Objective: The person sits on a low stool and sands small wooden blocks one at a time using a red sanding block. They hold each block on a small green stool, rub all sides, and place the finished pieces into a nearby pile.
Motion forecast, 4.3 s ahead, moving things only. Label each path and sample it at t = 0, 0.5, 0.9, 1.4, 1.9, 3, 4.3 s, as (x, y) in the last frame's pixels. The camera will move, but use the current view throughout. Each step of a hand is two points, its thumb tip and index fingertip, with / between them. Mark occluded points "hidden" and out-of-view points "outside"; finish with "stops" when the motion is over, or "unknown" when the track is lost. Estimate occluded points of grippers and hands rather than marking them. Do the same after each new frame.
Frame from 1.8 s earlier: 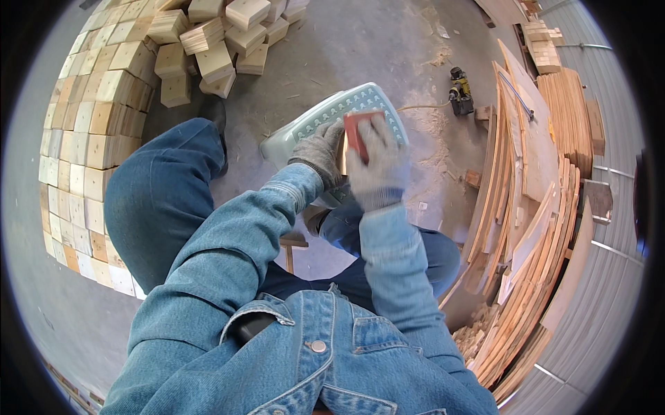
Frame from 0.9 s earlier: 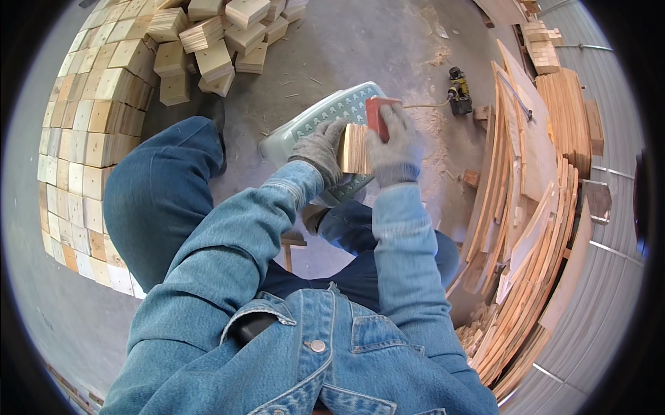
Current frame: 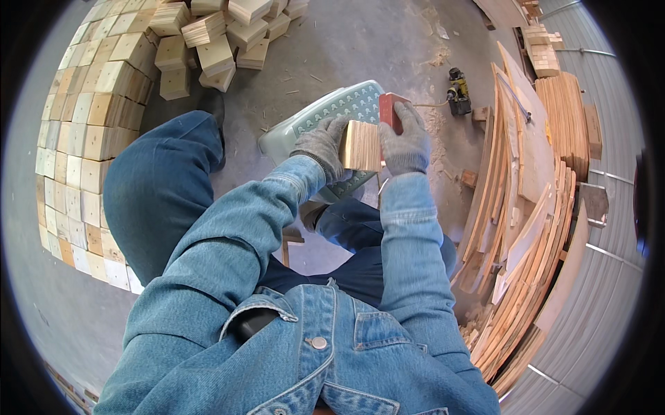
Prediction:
red sanding block: (392, 120) (382, 189) (391, 115) (384, 186) (388, 164) (378, 180) (372, 110)
right hand: (383, 127)/(398, 106) (368, 198)/(387, 174) (382, 122)/(398, 101) (377, 188)/(396, 164) (391, 154)/(392, 139) (364, 195)/(382, 168) (360, 126)/(376, 101)

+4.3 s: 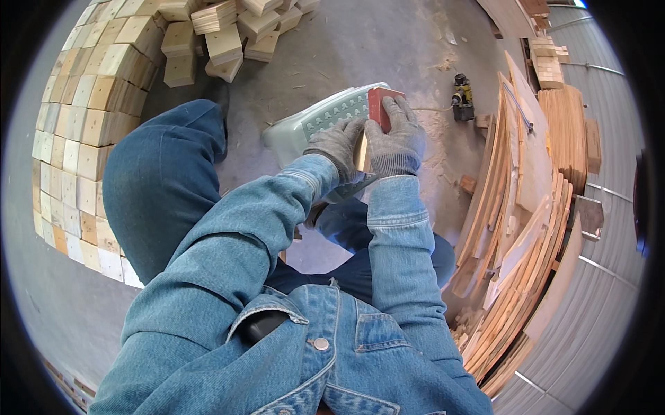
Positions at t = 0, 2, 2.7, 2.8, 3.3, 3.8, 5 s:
red sanding block: (383, 111) (387, 134) (401, 144) (409, 147) (401, 167) (401, 164) (403, 184)
right hand: (370, 126)/(387, 103) (374, 148)/(391, 123) (390, 159)/(406, 135) (399, 151)/(417, 130) (395, 171)/(408, 149) (389, 168)/(406, 148) (390, 193)/(412, 175)

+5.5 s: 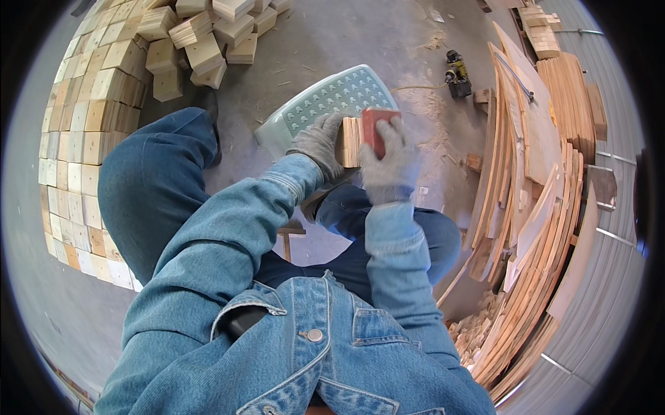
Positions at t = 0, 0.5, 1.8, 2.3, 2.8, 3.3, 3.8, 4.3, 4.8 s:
red sanding block: (377, 132) (429, 157) (473, 172) (456, 173) (454, 171) (451, 169) (448, 170) stops
layered wooden block: (352, 142) (361, 141) outside (114, 107) (114, 157) (117, 173) stops
left hand: (353, 166)/(339, 113) (354, 167)/(339, 113) (327, 51)/outside (120, 129)/(95, 101) (120, 167)/(99, 156) (125, 178)/(99, 169) stops
right hand: (367, 147)/(383, 123) (420, 153)/(436, 144) (472, 169)/(481, 163) (457, 171)/(469, 163) (454, 170)/(467, 159) (451, 169)/(464, 158) (448, 171)/(462, 158) stops

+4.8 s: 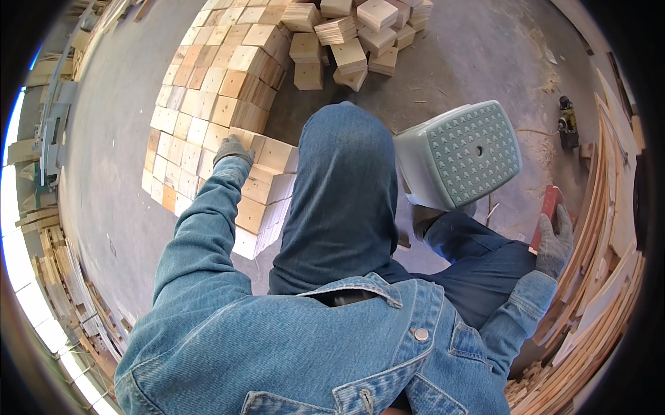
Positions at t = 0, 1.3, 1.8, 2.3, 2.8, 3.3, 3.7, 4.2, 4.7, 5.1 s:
red sanding block: (547, 216) (543, 218) (538, 216) (537, 215) (536, 215) (528, 200) (524, 200) (516, 196) stops
left hand: (252, 151)/(229, 136) (249, 140)/(241, 125) (254, 134)/(242, 115) (281, 108)/(270, 87) (300, 103)/(285, 80) (315, 91)/(294, 87) (317, 90)/(299, 86) (317, 96)/(298, 76) (310, 89)/(296, 62) (302, 99)/(289, 72)
right hand: (545, 219)/(559, 207) (539, 218)/(554, 207) (533, 219)/(551, 205) (531, 220)/(549, 204) (530, 224)/(548, 203) (524, 210)/(538, 188) (519, 211)/(532, 187) (510, 208)/(523, 183) (508, 208)/(521, 184) (505, 206)/(519, 185)

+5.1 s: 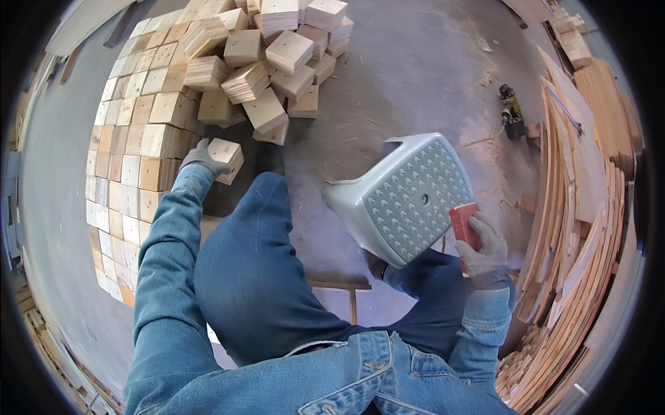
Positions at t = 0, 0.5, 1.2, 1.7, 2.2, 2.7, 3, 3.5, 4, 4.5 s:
red sanding block: (465, 232) (454, 240) (438, 241) (435, 238) (430, 190) (424, 175) (439, 188) (484, 247) (469, 234) (494, 169)
wooden block with center hole: (224, 160) (209, 122) (401, 184) (398, 133) stops
green plastic stool: (407, 199) (407, 199) (407, 199) (410, 192) (391, 149) (384, 133) (391, 140) (385, 134) stops
low wooden stool: (338, 293) (338, 293) (338, 293) (338, 293) (338, 293) (338, 293) (338, 293) (366, 293) (341, 294) (377, 256)
left hand: (224, 170)/(206, 140) (200, 135)/(172, 98) (397, 204)/(363, 167) (366, 181)/(338, 159) (355, 171)/(324, 153) (352, 160)/(319, 142) (354, 183)/(329, 162) (366, 318)/(360, 298) (370, 338)/(362, 325) (392, 305)/(382, 295)
right hand: (460, 246)/(473, 222) (449, 254)/(457, 236) (437, 256)/(440, 244) (436, 247)/(439, 241) (423, 194)/(434, 185) (417, 175)/(430, 168) (434, 187)/(447, 181) (486, 249)/(500, 229) (465, 256)/(484, 224) (489, 184)/(498, 162)

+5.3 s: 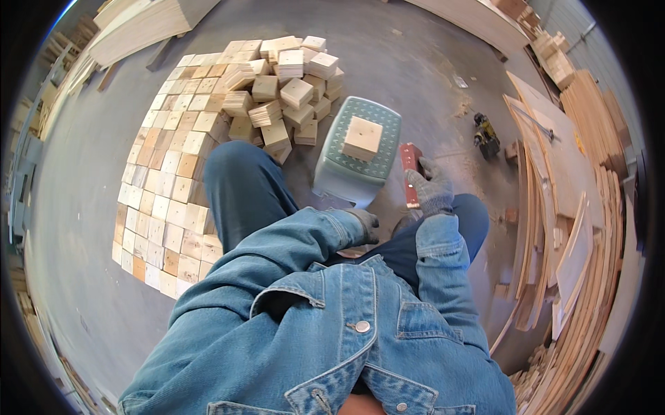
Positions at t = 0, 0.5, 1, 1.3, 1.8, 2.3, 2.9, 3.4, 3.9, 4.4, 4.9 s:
red sanding block: (412, 174) (405, 181) (402, 175) (397, 179) (376, 171) (390, 177) (383, 186) (368, 191) (376, 190) (396, 191) (391, 184)
low wooden stool: (355, 250) hidden hidden hidden (334, 245) (342, 243) stops
left hand: (374, 241)/(374, 225) (404, 212)/(405, 193) (399, 217)/(401, 198) (396, 224)/(397, 206) (343, 230)/(341, 217) (350, 232)/(347, 219) (363, 224)/(361, 209) (364, 228)/(363, 215) (366, 184)/(359, 171) (361, 163)/(344, 123) (357, 160)/(364, 122)
right hand: (406, 173)/(419, 162) (401, 181)/(413, 168) (397, 174)/(408, 160) (393, 178)/(404, 161) (375, 171)/(385, 155) (389, 178)/(399, 164) (378, 186)/(391, 172) (365, 196)/(376, 177) (372, 193)/(383, 176) (393, 190)/(405, 181) (388, 183)/(399, 173)

